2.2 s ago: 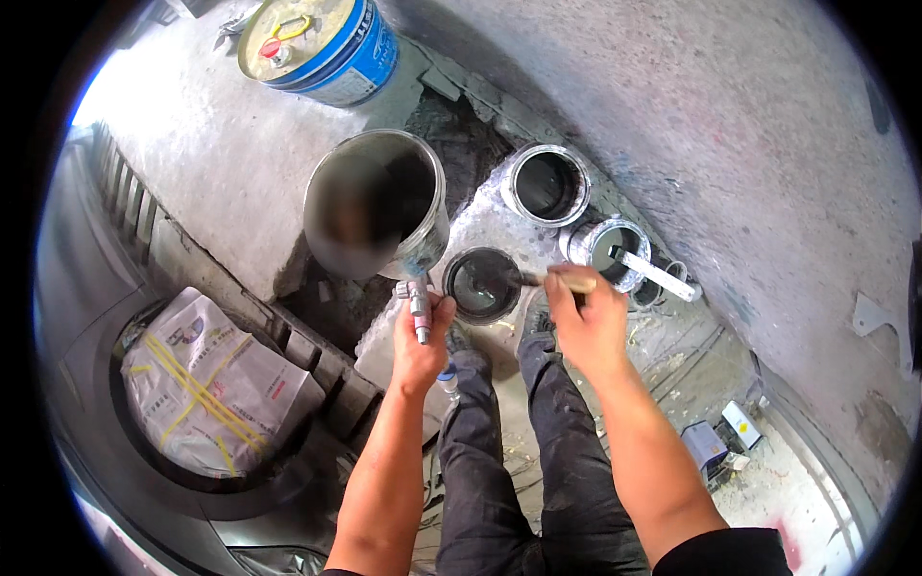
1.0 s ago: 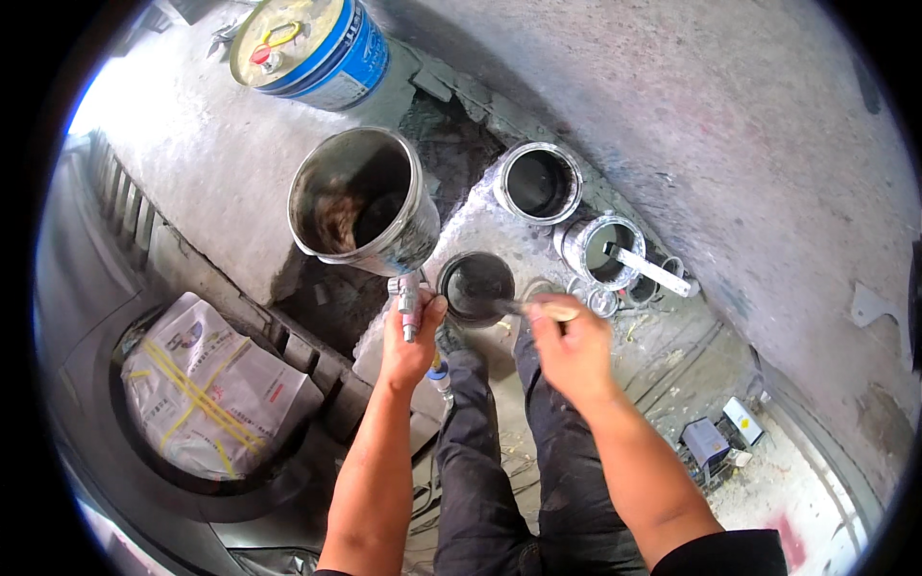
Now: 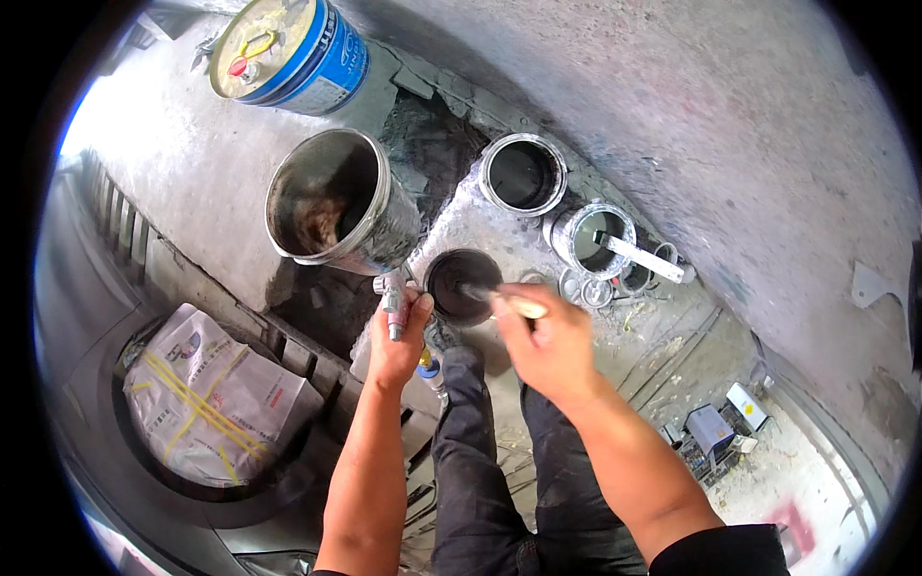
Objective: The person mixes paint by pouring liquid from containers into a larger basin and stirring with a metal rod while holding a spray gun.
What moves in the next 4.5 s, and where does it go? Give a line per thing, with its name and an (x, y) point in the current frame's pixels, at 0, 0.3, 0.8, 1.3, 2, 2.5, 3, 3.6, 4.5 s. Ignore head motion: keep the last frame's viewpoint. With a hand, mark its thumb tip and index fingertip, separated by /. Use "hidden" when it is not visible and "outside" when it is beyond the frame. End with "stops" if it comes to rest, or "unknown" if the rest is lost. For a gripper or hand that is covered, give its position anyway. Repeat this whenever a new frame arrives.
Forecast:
spray gun with metal cup: (372, 248) (374, 250) (377, 250) (379, 251) (378, 248) (376, 248) (372, 246) (369, 247) (359, 264)
small wooden-handled paintbrush: (503, 300) (489, 307) (490, 298) (502, 300) (493, 290) (503, 314) (476, 304) (488, 298) (482, 286)
right hand: (503, 302)/(508, 290) (484, 316)/(492, 302) (490, 308)/(498, 297) (495, 305)/(502, 292) (494, 290)/(496, 286) (501, 303)/(505, 300) (466, 311)/(471, 297) (483, 323)/(479, 292) (482, 298)/(474, 275)

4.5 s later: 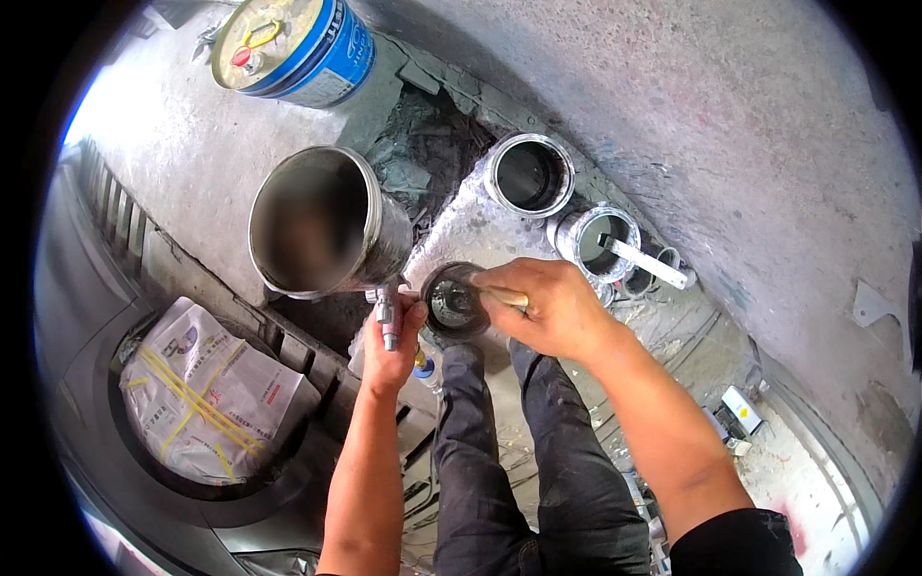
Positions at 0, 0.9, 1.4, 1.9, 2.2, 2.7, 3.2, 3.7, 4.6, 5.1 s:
spray gun with metal cup: (363, 264) (352, 259) (323, 261) (290, 267) (319, 262) (342, 281) (326, 271) (337, 242) (355, 218) (324, 251)
small wooden-handled paintbrush: (493, 292) (466, 356) (507, 246) (495, 224) (468, 287) (591, 268) (571, 162) (569, 176) (577, 186) (612, 228)
round black spray cup lid: (457, 301) (450, 292) (422, 286) (389, 281) (419, 285) (548, 249) (547, 181) (546, 192) (552, 194) (570, 221)
left hand: (420, 307)/(418, 308) (412, 303)/(410, 308) (383, 298)/(386, 302) (352, 296)/(354, 302) (381, 298)/(381, 304) (401, 309)/(406, 313) (383, 301)/(390, 314) (386, 279)/(368, 272) (391, 261)/(380, 263) (377, 295)/(381, 296)
right hand: (493, 305)/(485, 281) (465, 352)/(471, 340) (515, 247)/(512, 243) (485, 230)/(481, 218) (459, 299)/(461, 282) (577, 268)/(585, 257) (550, 200)/(556, 183) (557, 216)/(564, 199) (553, 219)/(563, 205) (579, 238)/(596, 232)

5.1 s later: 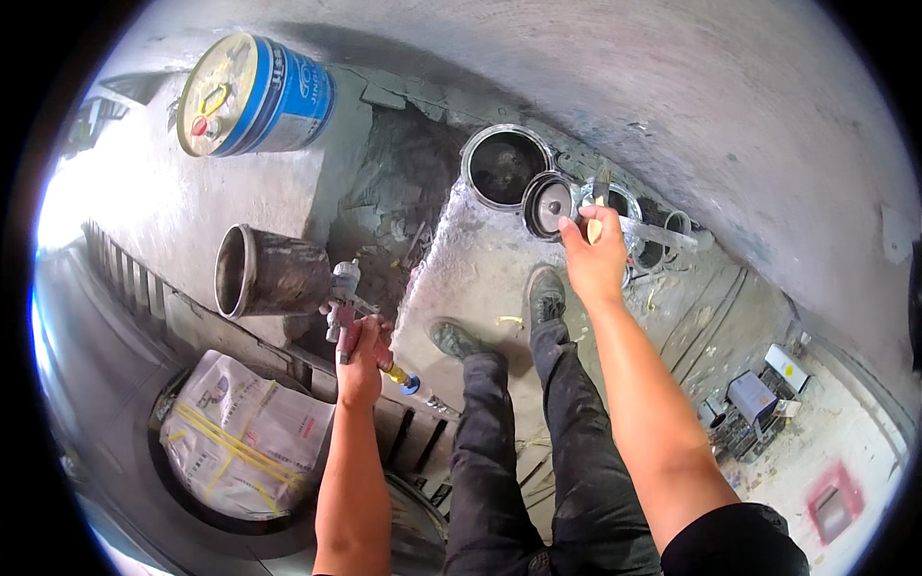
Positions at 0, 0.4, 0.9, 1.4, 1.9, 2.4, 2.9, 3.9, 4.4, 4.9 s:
spray gun with metal cup: (313, 288) (303, 352) (275, 350) (394, 301) (441, 313) (419, 228) (424, 216) (418, 220) stops
small wooden-handled paintbrush: (598, 203) (623, 269) (638, 286) (641, 275) (644, 276) (652, 300) (659, 304) (650, 302) stops
round black spray cup lid: (552, 206) (575, 261) (585, 272) (595, 271) (599, 269) (614, 288) (623, 291) (613, 287) stops
left hand: (371, 321)/(378, 321) (386, 396)/(391, 373) (383, 403)/(385, 350) (432, 347)/(423, 351) (441, 355)/(436, 342) (422, 297)/(411, 288) (420, 282)/(404, 275) (415, 288)/(402, 284) stops
right hand: (565, 221)/(582, 211) (598, 285)/(612, 276) (612, 301)/(625, 289) (616, 295)/(628, 286) (618, 294)/(631, 284) (632, 310)/(642, 301) (638, 312)/(647, 306) (630, 308)/(639, 301) (628, 309)/(638, 303) unknown

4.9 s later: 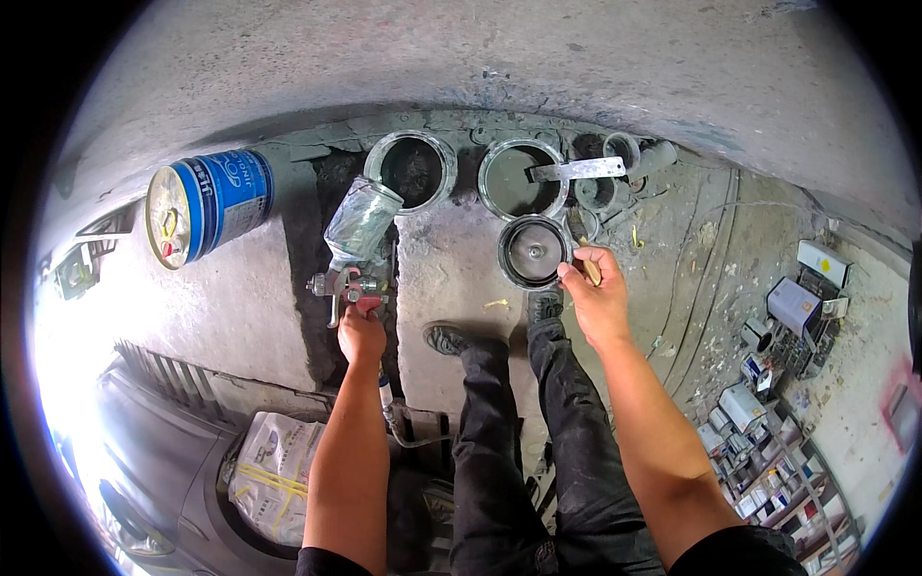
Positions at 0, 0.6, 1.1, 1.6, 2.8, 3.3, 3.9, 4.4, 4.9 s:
spray gun with metal cup: (354, 253) (353, 254) (339, 265) (304, 289) (290, 369) (308, 409) (348, 387) (328, 395) (321, 406)
small wooden-handled paintbrush: (583, 250) (583, 250) (582, 248) (582, 243) (415, 251) (181, 203) (165, 187) (173, 193) (173, 193)
round black spray cup lid: (534, 251) (534, 252) (533, 250) (534, 250) (386, 269) (199, 232) (195, 199) (208, 219) (163, 309)
left hand: (372, 312)/(362, 315) (373, 314)/(363, 313) (363, 319)/(351, 310) (352, 331)/(352, 328) (334, 386)/(341, 385) (334, 412)/(341, 411) (366, 392)/(373, 390) (348, 400)/(354, 400) (347, 416)/(354, 414)

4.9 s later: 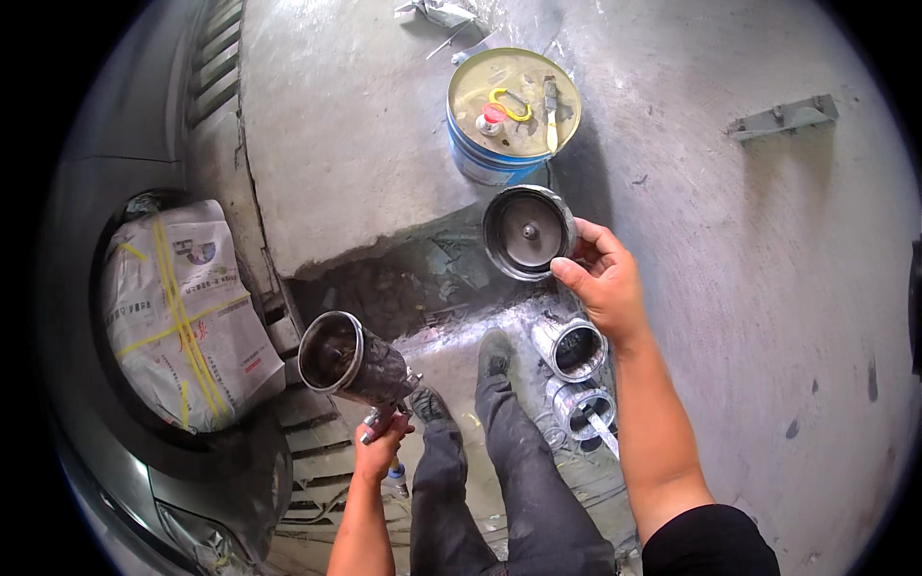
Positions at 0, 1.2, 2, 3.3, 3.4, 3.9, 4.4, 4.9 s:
spray gun with metal cup: (375, 377) (443, 372) (534, 355) (417, 352) (418, 355) (423, 359) (409, 415) (428, 427)
round black spray cup lid: (529, 232) (569, 368) (546, 386) (631, 339) (645, 346) (663, 349) (603, 395) (596, 431)
left hand: (403, 419)/(403, 419) (456, 433)/(451, 426) (502, 414)/(502, 399) (440, 408)/(435, 407) (440, 409)/(435, 407) (443, 416)/(438, 415) (439, 439)/(437, 438) (457, 445)/(449, 443)
right hand: (555, 264)/(563, 224) (574, 385)/(576, 367) (550, 413)/(551, 411) (658, 380)/(669, 344) (676, 389)/(685, 350) (698, 395)/(701, 356) (598, 408)/(616, 397) (588, 440)/(603, 433)

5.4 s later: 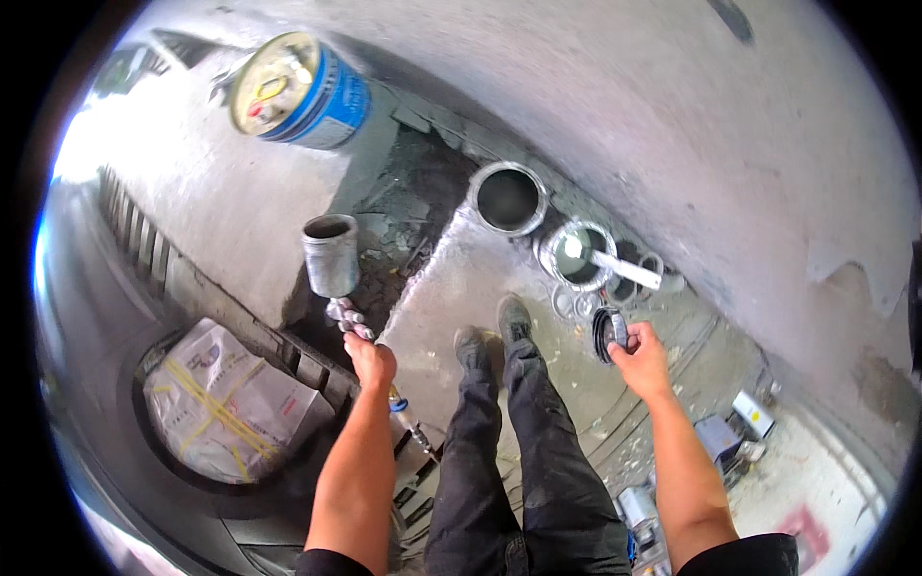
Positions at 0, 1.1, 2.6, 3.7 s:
spray gun with metal cup: (339, 288) (353, 280) (373, 278) (732, 466)
round black spray cup lid: (609, 336) (621, 413) (681, 472) outside
left hand: (372, 347)/(358, 332) (357, 334)/(342, 317) (407, 346)/(397, 332) (689, 487)/(683, 486)
right hand: (611, 347)/(627, 335) (618, 423)/(628, 421) (674, 484)/(676, 475) outside

